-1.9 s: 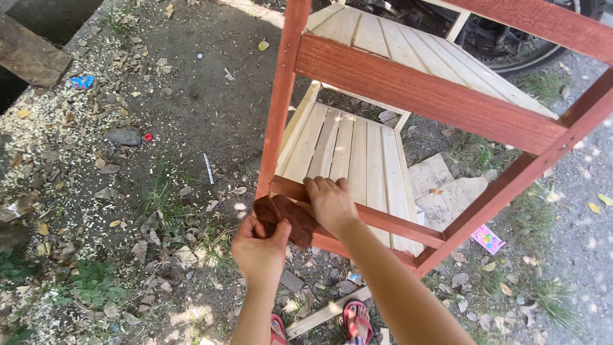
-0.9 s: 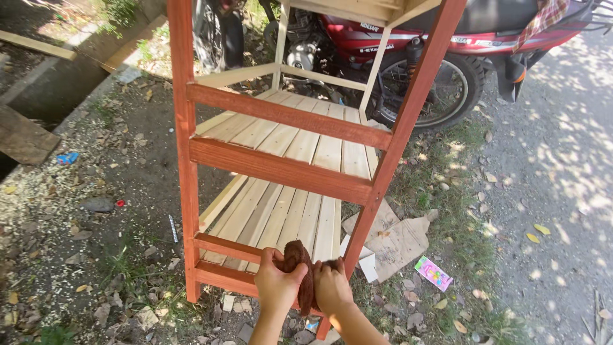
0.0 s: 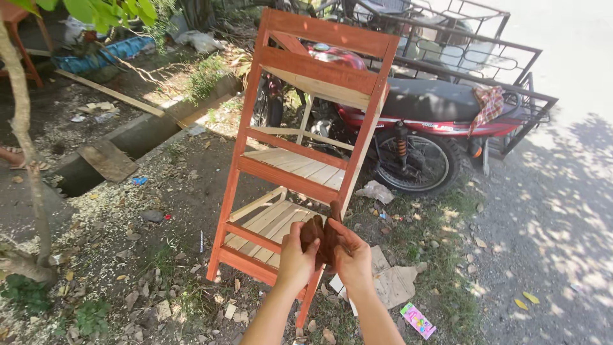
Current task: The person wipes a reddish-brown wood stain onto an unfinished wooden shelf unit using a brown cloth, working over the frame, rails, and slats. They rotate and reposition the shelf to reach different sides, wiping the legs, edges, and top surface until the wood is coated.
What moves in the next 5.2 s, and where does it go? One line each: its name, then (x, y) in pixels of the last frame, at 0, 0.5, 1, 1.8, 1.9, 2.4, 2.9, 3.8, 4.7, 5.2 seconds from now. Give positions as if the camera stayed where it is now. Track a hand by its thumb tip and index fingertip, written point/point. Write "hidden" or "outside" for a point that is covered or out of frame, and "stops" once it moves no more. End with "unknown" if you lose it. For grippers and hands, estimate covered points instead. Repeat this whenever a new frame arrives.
brown cloth: (321, 240) (356, 239) (406, 188) (385, 136) (384, 135) (390, 118) (386, 95) (367, 104) (382, 127) (375, 120)
left hand: (317, 241)/(306, 227) (349, 226)/(339, 208) (405, 178)/(391, 166) (380, 120)/(373, 124) (382, 116)/(377, 120) (375, 111)/(373, 108) (367, 74)/(366, 70) (369, 112)/(361, 105) (375, 133)/(366, 128) (366, 106)/(358, 107)
right hand: (336, 250)/(331, 224) (364, 219)/(368, 210) (410, 171)/(413, 166) (379, 137)/(385, 117) (381, 130)/(386, 115) (400, 103)/(406, 96) (398, 73)/(392, 69) (365, 89)/(358, 83) (384, 116)/(375, 101) (369, 116)/(356, 103)

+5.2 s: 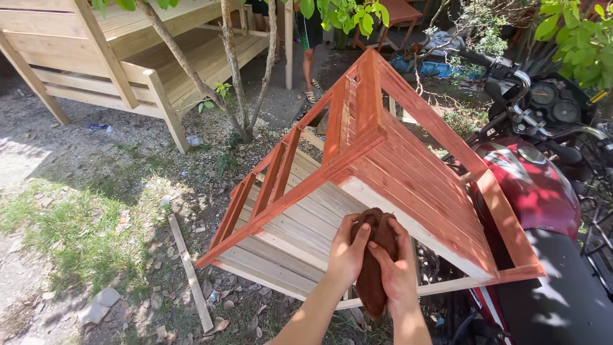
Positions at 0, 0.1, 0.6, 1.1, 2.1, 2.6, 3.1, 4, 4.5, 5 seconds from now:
brown cloth: (373, 257) (371, 257) (351, 273) (376, 253) (380, 231) (364, 196) (361, 194) (350, 182) (366, 198) (333, 187)
left hand: (366, 224)/(368, 218) (370, 227)/(364, 221) (342, 236)/(337, 240) (363, 221)/(356, 214) (366, 203)/(358, 200) (351, 166)/(342, 156) (348, 160)/(342, 149) (337, 162)/(337, 157) (354, 170)/(352, 166) (319, 163)/(320, 159)
right hand: (374, 246)/(389, 221) (373, 241)/(386, 216) (346, 268)/(359, 229) (372, 251)/(392, 216) (378, 225)/(398, 192) (359, 187)/(379, 150) (357, 186)/(379, 151) (341, 183)/(369, 152) (365, 186)/(396, 157) (328, 177)/(369, 142)

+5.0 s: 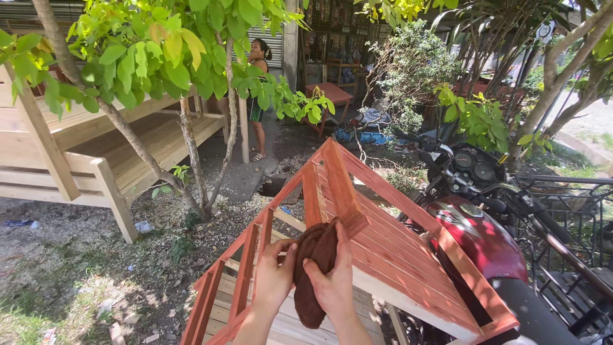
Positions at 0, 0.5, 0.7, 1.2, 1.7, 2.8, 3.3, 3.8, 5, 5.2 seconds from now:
brown cloth: (312, 270) (266, 266) (266, 268) (295, 269) (378, 269) (360, 215) (351, 222) (333, 211) (322, 231) (332, 231)
left hand: (296, 247)/(295, 243) (265, 254)/(261, 249) (268, 256)/(264, 248) (300, 260)/(290, 254) (390, 262)/(372, 255) (360, 237)/(339, 222) (338, 233)/(318, 218) (331, 262)/(329, 247) (286, 256)/(276, 251) (289, 257)/(280, 250)
right hand: (308, 262)/(339, 224) (277, 254)/(289, 236) (283, 246)/(292, 248) (323, 249)/(309, 245) (401, 247)/(386, 243) (368, 197)/(367, 195) (310, 210)/(306, 203) (294, 206)/(285, 198) (300, 264)/(280, 248) (298, 258)/(285, 251)

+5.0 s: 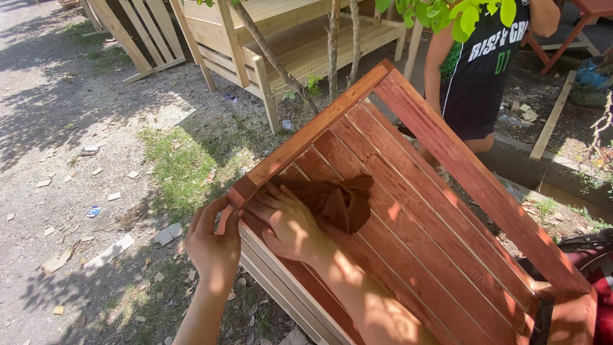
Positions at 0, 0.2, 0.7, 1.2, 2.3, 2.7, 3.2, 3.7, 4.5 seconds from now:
brown cloth: (333, 202) (341, 208) (344, 219) (375, 195) (344, 228) (368, 215) (368, 218) (370, 215) (336, 199)
left hand: (237, 208)/(226, 198) (243, 210)/(230, 198) (244, 211)/(232, 198) (248, 206)/(230, 198) (244, 206)/(225, 201) (243, 207)/(226, 201) (301, 225)/(303, 205) (306, 207)/(301, 180) (311, 183)/(285, 168)
right hand: (276, 224)/(259, 195) (269, 217)/(255, 202) (279, 229)/(258, 207) (318, 151)/(317, 138) (251, 222)/(244, 194) (289, 168)/(297, 144) (298, 169)/(301, 149) (306, 170)/(315, 144) (325, 138)/(338, 118)

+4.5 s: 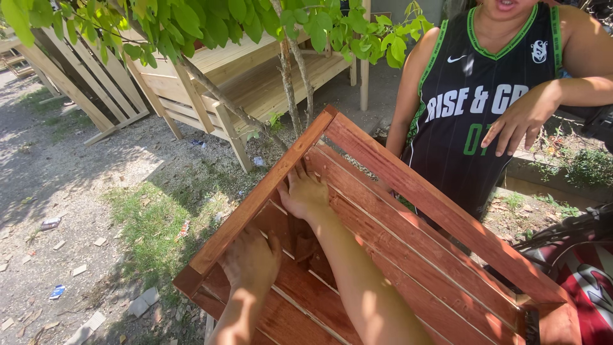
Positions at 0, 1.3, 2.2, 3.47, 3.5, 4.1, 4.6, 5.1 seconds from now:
brown cloth: (302, 241) (299, 222) (346, 231) (335, 269) (338, 270) (314, 294) (334, 303) (339, 311)
left hand: (270, 232)/(243, 221) (267, 233)/(233, 230) (269, 232)/(239, 221) (225, 283)/(191, 270) (224, 280)/(189, 265) (218, 264)/(194, 251) (215, 266)/(194, 254) (210, 268)/(194, 254)
right hand: (280, 183)/(291, 160) (282, 170)/(297, 146) (272, 204)/(270, 192) (240, 277)/(236, 268) (243, 273)/(241, 263) (215, 259)/(214, 249) (235, 253)/(209, 244) (242, 267)/(220, 266)

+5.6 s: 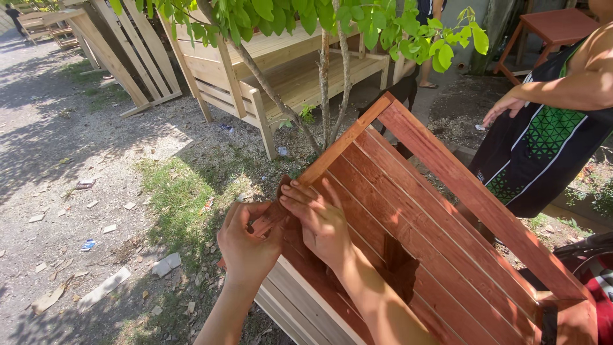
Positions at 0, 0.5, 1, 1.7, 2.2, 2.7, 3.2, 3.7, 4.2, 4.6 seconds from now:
brown cloth: (393, 264) (354, 238) (356, 230) (372, 224) (379, 200) (397, 203) (414, 230) (374, 274) (367, 290) (360, 264)
left hand: (278, 217)/(265, 208) (277, 221)/(259, 217) (332, 176)/(309, 148) (329, 156)/(325, 152) (327, 162)/(330, 156) (338, 154)/(332, 156) (257, 179)/(257, 176) (268, 219)/(269, 205) (277, 237)/(280, 206) (267, 240)/(264, 215)
right hand: (305, 210)/(283, 198) (344, 164)/(326, 152) (348, 161)/(332, 146) (362, 142)/(350, 129) (381, 111)/(374, 99) (365, 131)/(360, 123) (340, 163)/(330, 149) (300, 215)/(283, 198) (314, 229)/(302, 214) (388, 238)/(387, 231)

